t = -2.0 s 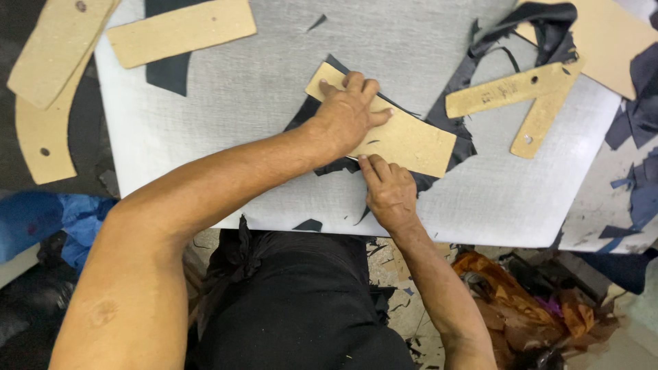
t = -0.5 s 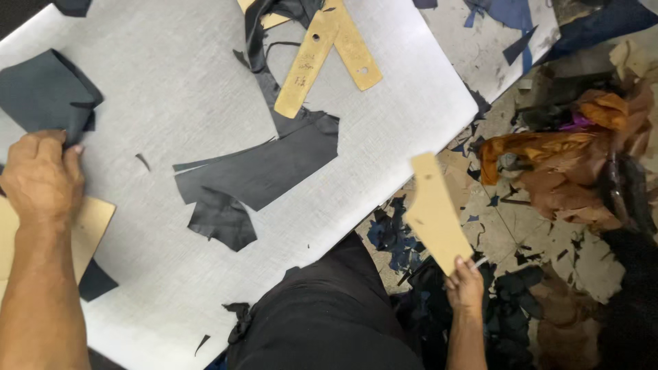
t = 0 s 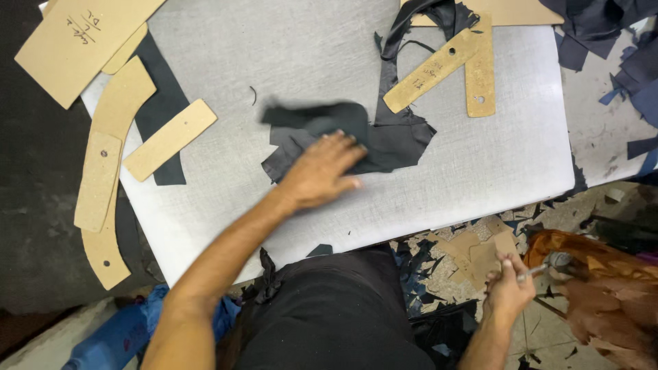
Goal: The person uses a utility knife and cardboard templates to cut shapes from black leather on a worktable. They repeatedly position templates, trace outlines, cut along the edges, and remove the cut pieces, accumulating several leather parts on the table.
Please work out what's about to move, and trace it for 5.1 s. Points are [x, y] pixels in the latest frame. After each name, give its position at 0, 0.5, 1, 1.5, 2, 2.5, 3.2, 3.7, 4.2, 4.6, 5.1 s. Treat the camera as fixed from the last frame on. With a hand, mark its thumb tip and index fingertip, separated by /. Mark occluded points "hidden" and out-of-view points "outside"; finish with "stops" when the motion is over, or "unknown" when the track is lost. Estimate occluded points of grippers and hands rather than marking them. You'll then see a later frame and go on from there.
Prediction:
silver utility knife: [528, 272] [386, 197] [436, 161] [493, 121] [430, 192] [383, 184] [389, 189] [407, 155] outside outside [406, 147]
dark green leather offcut: [334, 128] [364, 154] [490, 114] [555, 109] stops
flared dark green leather panel: [162, 103] [162, 103] [162, 103] [157, 88] [382, 148] [353, 145] [351, 147] [373, 169] outside outside hidden
thin dark leather trimming: hidden hidden hidden hidden [309, 127] [206, 101] stops
left hand: [356, 173]/[355, 140] [347, 167]/[332, 145] [258, 129]/[248, 114] [152, 70]/[149, 74] [379, 188]/[367, 159] [282, 120]/[265, 110] [286, 138]/[266, 134] [342, 165]/[342, 155] outside [225, 22]/[215, 12] [249, 175]/[252, 170]
right hand: [505, 261]/[507, 254] [400, 192]/[392, 175] [565, 61]/[560, 48] [484, 123]/[485, 110] [431, 180]/[419, 166] [397, 185]/[386, 164] [403, 187]/[392, 168] [394, 163]/[386, 130] outside outside [409, 153]/[414, 147]

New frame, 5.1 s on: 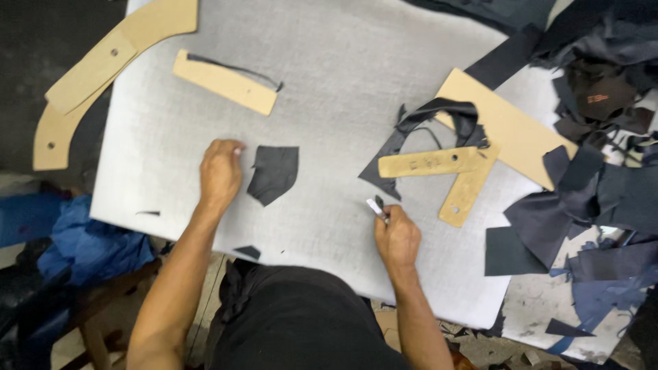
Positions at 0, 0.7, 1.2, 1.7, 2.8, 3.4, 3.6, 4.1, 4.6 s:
silver utility knife: [378, 209] [393, 163] [274, 226] [359, 161] [578, 155] [532, 148] [542, 137] [596, 188] [596, 188]
small black leather scrap: [273, 173] [287, 184] [237, 190] hidden hidden hidden hidden hidden hidden
long ragged black leather offcut: [416, 116] [424, 112] [293, 140] [229, 98] hidden hidden hidden hidden hidden
narrow yellow template with writing: [430, 162] [430, 162] [430, 162] [347, 147] [631, 236] stops
short yellow template with hole: [468, 187] [468, 187] [468, 187] [468, 187] [482, 171] [490, 68] [475, 47] [465, 61] [465, 61]
wide rectangular cardboard template: [509, 128] [509, 128] [509, 128] [509, 128] [509, 128] [502, 38] [496, 25] [500, 11] [500, 11]
plain narrow cardboard template: [225, 84] [225, 84] [225, 84] [225, 84] [225, 84] [225, 84] [225, 84] [209, 71] [141, 9]
thin dark leather trimming: [234, 68] [234, 68] [234, 68] [234, 68] [234, 68] [234, 68] [234, 68] [235, 67] [194, 10]
broad blue-black leather offcut: [540, 221] [540, 221] [540, 221] [540, 221] [625, 181] [540, 83] [538, 76] [545, 75] [545, 75]
left hand: [233, 149]/[239, 147] [286, 175]/[282, 174] [253, 176]/[267, 155] [181, 155]/[180, 130] [456, 227]/[465, 205] [468, 146]/[487, 120] [458, 116]/[476, 103] [295, 144]/[291, 104] [236, 79]/[232, 33]
right hand: [378, 215]/[385, 213] [377, 164]/[387, 173] [281, 228]/[278, 212] [366, 169]/[373, 155] [563, 161]/[574, 154] [530, 153]/[543, 141] [539, 142]/[554, 130] [443, 207]/[472, 184] [376, 189]/[405, 166]

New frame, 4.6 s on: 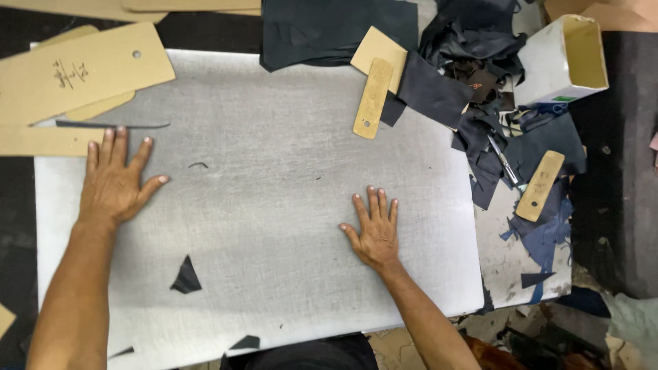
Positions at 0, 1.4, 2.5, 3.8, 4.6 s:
large black leather hide: hidden outside outside [307, 267] [272, 243]
left hand: [174, 174]/[155, 133] outside outside [196, 239]/[178, 209] [123, 286]/[87, 282]
right hand: [341, 225]/[358, 195] [265, 367]/[251, 356] outside [443, 207]/[451, 191] [408, 224]/[428, 214]

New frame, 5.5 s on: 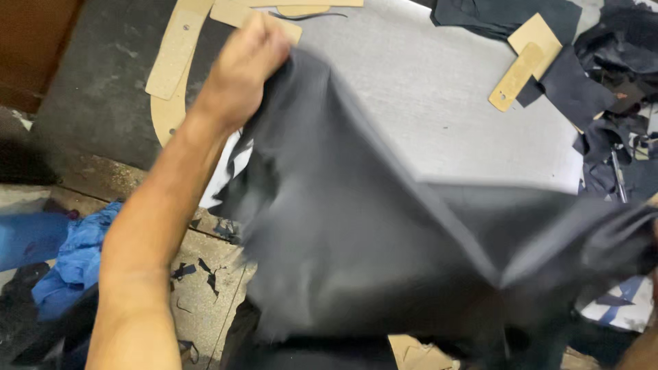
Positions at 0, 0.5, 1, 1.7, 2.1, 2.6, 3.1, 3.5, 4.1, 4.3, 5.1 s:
large black leather hide: [391, 236] [449, 152] [386, 206] [377, 198] [379, 188] [323, 224] [395, 182] [406, 184] [405, 181] [407, 174] [392, 178]
left hand: [257, 18]/[262, 40] [106, 82]/[122, 100] [209, 247]/[193, 233] [242, 238]/[234, 236] [258, 158]/[235, 144] [114, 131]/[103, 127] unknown

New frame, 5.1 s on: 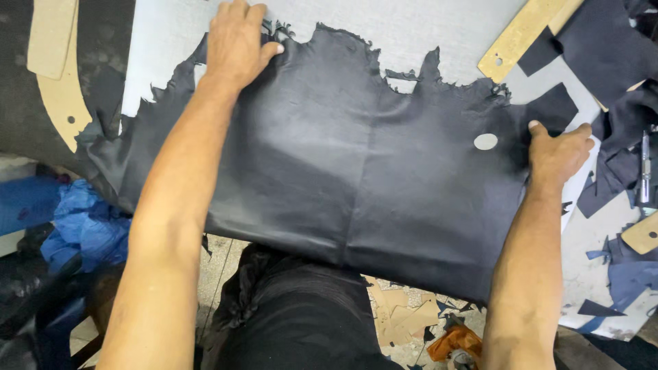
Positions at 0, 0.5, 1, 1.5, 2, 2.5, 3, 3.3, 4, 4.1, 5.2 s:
large black leather hide: [344, 170] [348, 178] [364, 134] [356, 122] [352, 112] [352, 112] [369, 118] [371, 114] [353, 140] [346, 135] [355, 147]
left hand: [278, 43]/[263, 6] [251, 47]/[240, 38] outside [339, 112]/[352, 89] [370, 57]/[390, 10] [404, 240]/[446, 212] [370, 2]/outside outside [412, 61]/[414, 26] [419, 160]/[432, 110] [269, 85]/[231, 24]
right hand: [533, 117]/[592, 117] [594, 182]/[620, 179] [585, 63]/[601, 58] [414, 158]/[423, 131] [398, 90]/[407, 43] [425, 53]/[451, 16] [443, 45]/[452, 44] [455, 33]/[467, 31] [455, 30]/[460, 24] [457, 33]/[462, 24] [448, 171]/[483, 140]

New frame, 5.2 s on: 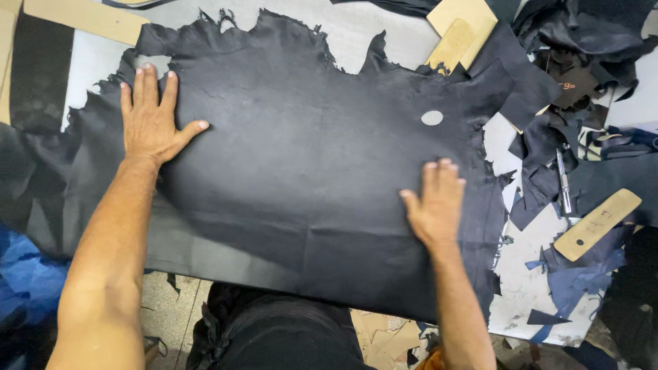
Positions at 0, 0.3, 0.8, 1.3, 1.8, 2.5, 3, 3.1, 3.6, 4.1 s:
large black leather hide: [303, 175] [303, 175] [303, 183] [299, 184] [295, 224] [292, 212] stops
left hand: [214, 123]/[173, 68] [215, 122]/[178, 74] [62, 207]/[12, 195] [43, 209]/[26, 219] [57, 279]/[47, 288] [282, 236]/[289, 195] [295, 136]/[301, 95] [292, 125]/[296, 85] [312, 246]/[314, 197] [233, 154]/[231, 112]
right hand: [395, 194]/[423, 163] [440, 187]/[468, 166] [477, 286]/[503, 288] [507, 295]/[513, 299] [468, 336]/[474, 347] [320, 238]/[335, 202] [380, 142]/[409, 105] [398, 133]/[430, 96] [392, 140]/[419, 106] [308, 206]/[318, 169]

